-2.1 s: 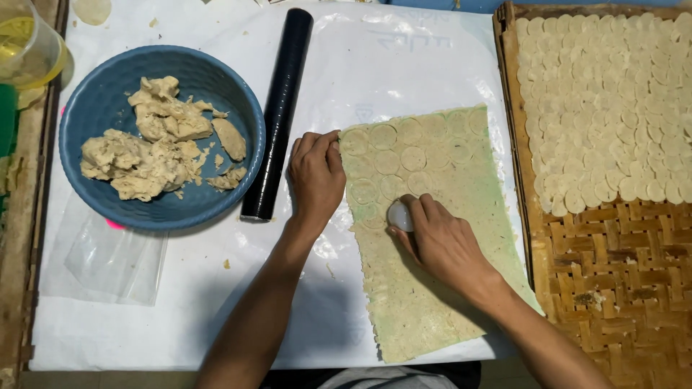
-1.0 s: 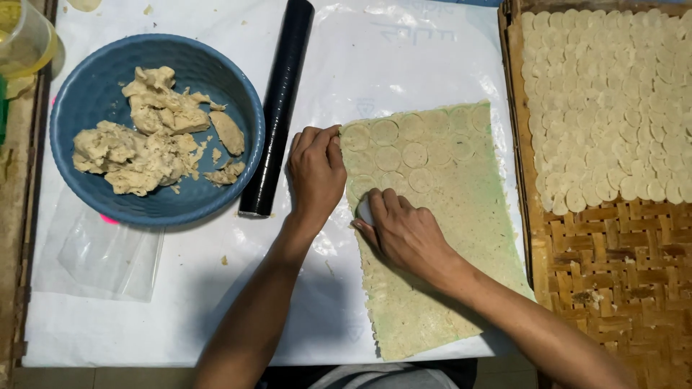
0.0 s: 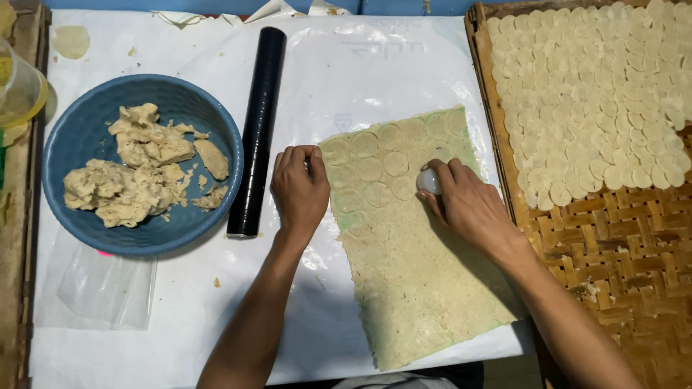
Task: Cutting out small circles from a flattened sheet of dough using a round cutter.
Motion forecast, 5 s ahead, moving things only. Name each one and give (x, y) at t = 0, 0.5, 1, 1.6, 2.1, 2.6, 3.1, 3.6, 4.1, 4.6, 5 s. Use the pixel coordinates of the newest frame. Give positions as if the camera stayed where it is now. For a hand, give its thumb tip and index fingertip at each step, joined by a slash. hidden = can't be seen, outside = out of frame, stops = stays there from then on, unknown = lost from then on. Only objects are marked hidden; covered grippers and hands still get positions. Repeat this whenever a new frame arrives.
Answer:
small translucent white round cutter: (428, 182) (423, 180) (423, 178) (466, 182) (452, 172) (451, 175) (483, 173) (458, 160) (461, 157) (372, 207) (365, 201)
flattened dough sheet on green mat: (416, 233) (418, 234) (416, 237) (419, 238) (423, 233) (423, 237) (407, 230) (407, 227) (407, 225) stops
left hand: (315, 154)/(319, 157) (316, 155)/(320, 157) (316, 155)/(319, 158) (316, 155)/(319, 157) (317, 154)/(321, 156) (319, 154)/(321, 156) (302, 146)/(306, 145) stops
right hand: (428, 191)/(432, 168) (419, 188)/(431, 173) (419, 187)/(431, 174) (463, 195)/(473, 170) (441, 175)/(458, 173) (446, 180)/(456, 173) (476, 182)/(491, 160) (455, 166)/(466, 151) (456, 163)/(472, 153) (369, 219)/(374, 192) (356, 212)/(376, 192)

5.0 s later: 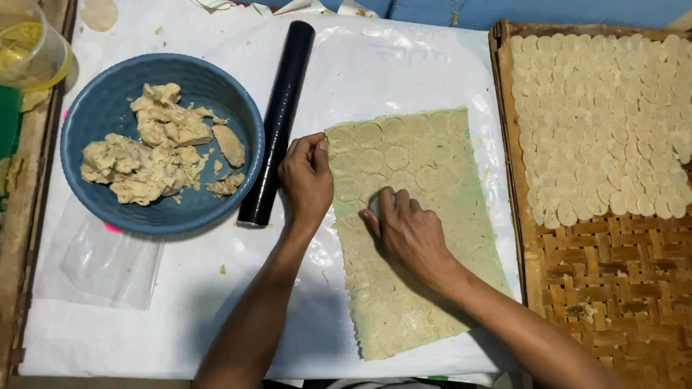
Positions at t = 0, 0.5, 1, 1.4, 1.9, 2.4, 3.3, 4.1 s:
small translucent white round cutter: (376, 204) (378, 205) (420, 209) (405, 203) (404, 202) (404, 201) (432, 199) (465, 198)
right hand: (366, 214)/(388, 196) (372, 216)/(384, 195) (416, 222)/(426, 197) (398, 212)/(416, 195) (396, 213)/(409, 195) (394, 210)/(410, 192) (422, 199)/(442, 198) (460, 205)/(469, 188)

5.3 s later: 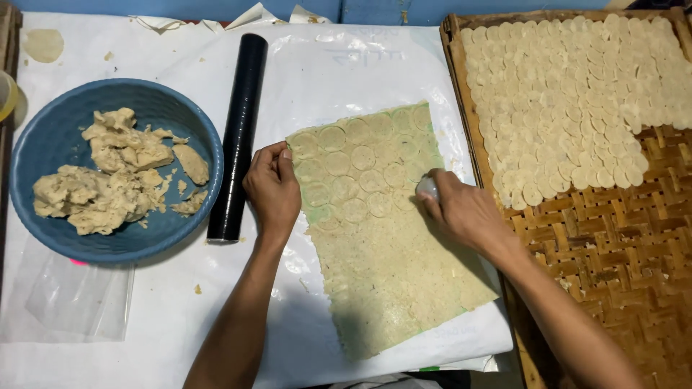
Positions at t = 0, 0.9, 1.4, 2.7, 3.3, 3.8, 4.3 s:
small translucent white round cutter: (427, 189) (452, 187) (333, 245) (357, 231) (348, 235) (349, 235) (377, 273)
right hand: (423, 195)/(432, 184) (447, 192)/(461, 182) (328, 262)/(333, 231) (353, 241)/(360, 215) (337, 246)/(357, 226) (347, 251)/(356, 227) (375, 282)/(381, 255)

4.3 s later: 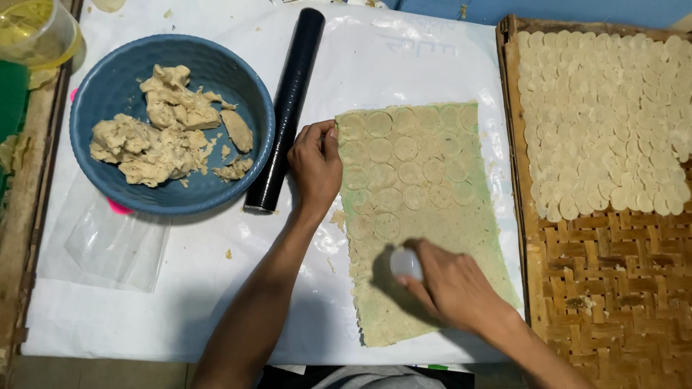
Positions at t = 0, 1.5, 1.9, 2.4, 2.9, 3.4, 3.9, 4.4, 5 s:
small translucent white round cutter: (405, 263) (436, 196) (411, 180) (405, 175) (407, 173) (405, 175) (419, 169) (435, 174) (431, 168)
flattened dough sheet on green mat: (421, 219) (417, 174) stops
left hand: (331, 136)/(334, 129) (339, 137)/(328, 120) (338, 137)/(327, 121) (331, 139)/(329, 121) (334, 141)/(328, 124) (327, 126)/(332, 110) (333, 149)/(339, 137) stops
right hand: (404, 271)/(411, 246) (429, 206)/(440, 182) (406, 193)/(417, 170) (396, 184)/(412, 171) (399, 183)/(417, 169) (397, 183)/(415, 172) (418, 172)/(427, 161) (431, 186)/(438, 165) (421, 176)/(439, 167)

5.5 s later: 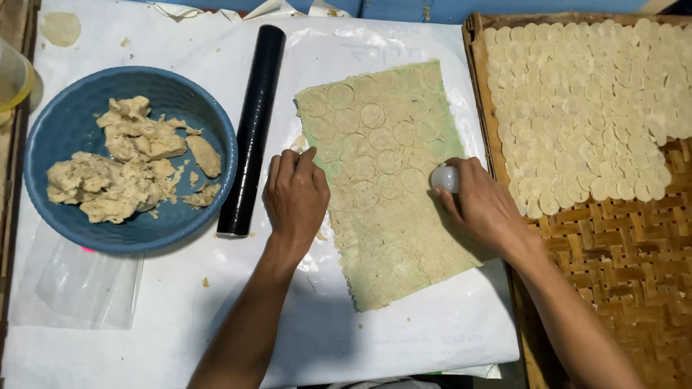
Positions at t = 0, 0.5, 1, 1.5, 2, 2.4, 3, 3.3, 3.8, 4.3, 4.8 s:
small translucent white round cutter: (443, 179) (434, 171) (475, 163) (461, 172) (459, 168) (445, 182) (345, 222) (343, 221) (341, 220) (382, 219) (370, 216)
right hand: (436, 192)/(447, 169) (424, 178)/(439, 175) (469, 167)/(481, 154) (459, 183)/(470, 162) (452, 173)/(468, 168) (438, 193)/(453, 174) (339, 234)/(354, 209) (345, 239)/(353, 212) (333, 233)/(355, 212) (378, 233)/(384, 206) (362, 228)/(377, 204)

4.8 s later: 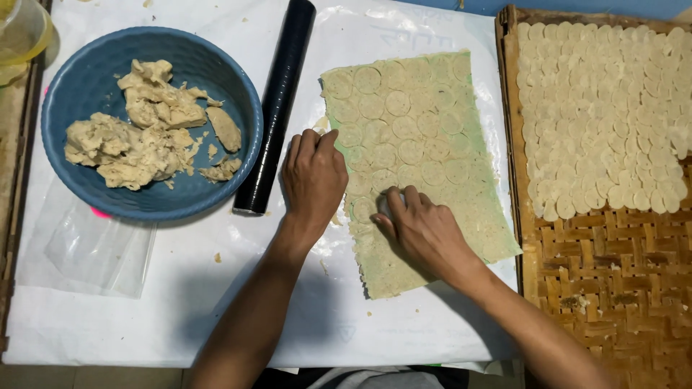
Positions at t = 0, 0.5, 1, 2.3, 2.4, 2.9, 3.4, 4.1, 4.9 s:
small translucent white round cutter: (387, 204) (388, 203) (422, 202) (455, 197) (450, 199) (440, 195) (441, 192) (467, 195) (509, 188)
right hand: (378, 215)/(394, 193) (381, 214)/(393, 189) (417, 216)/(424, 192) (451, 207)/(458, 185) (446, 210)/(452, 186) (433, 202)/(448, 191) (433, 201)/(448, 187) (466, 206)/(473, 184) (502, 194)/(517, 179)

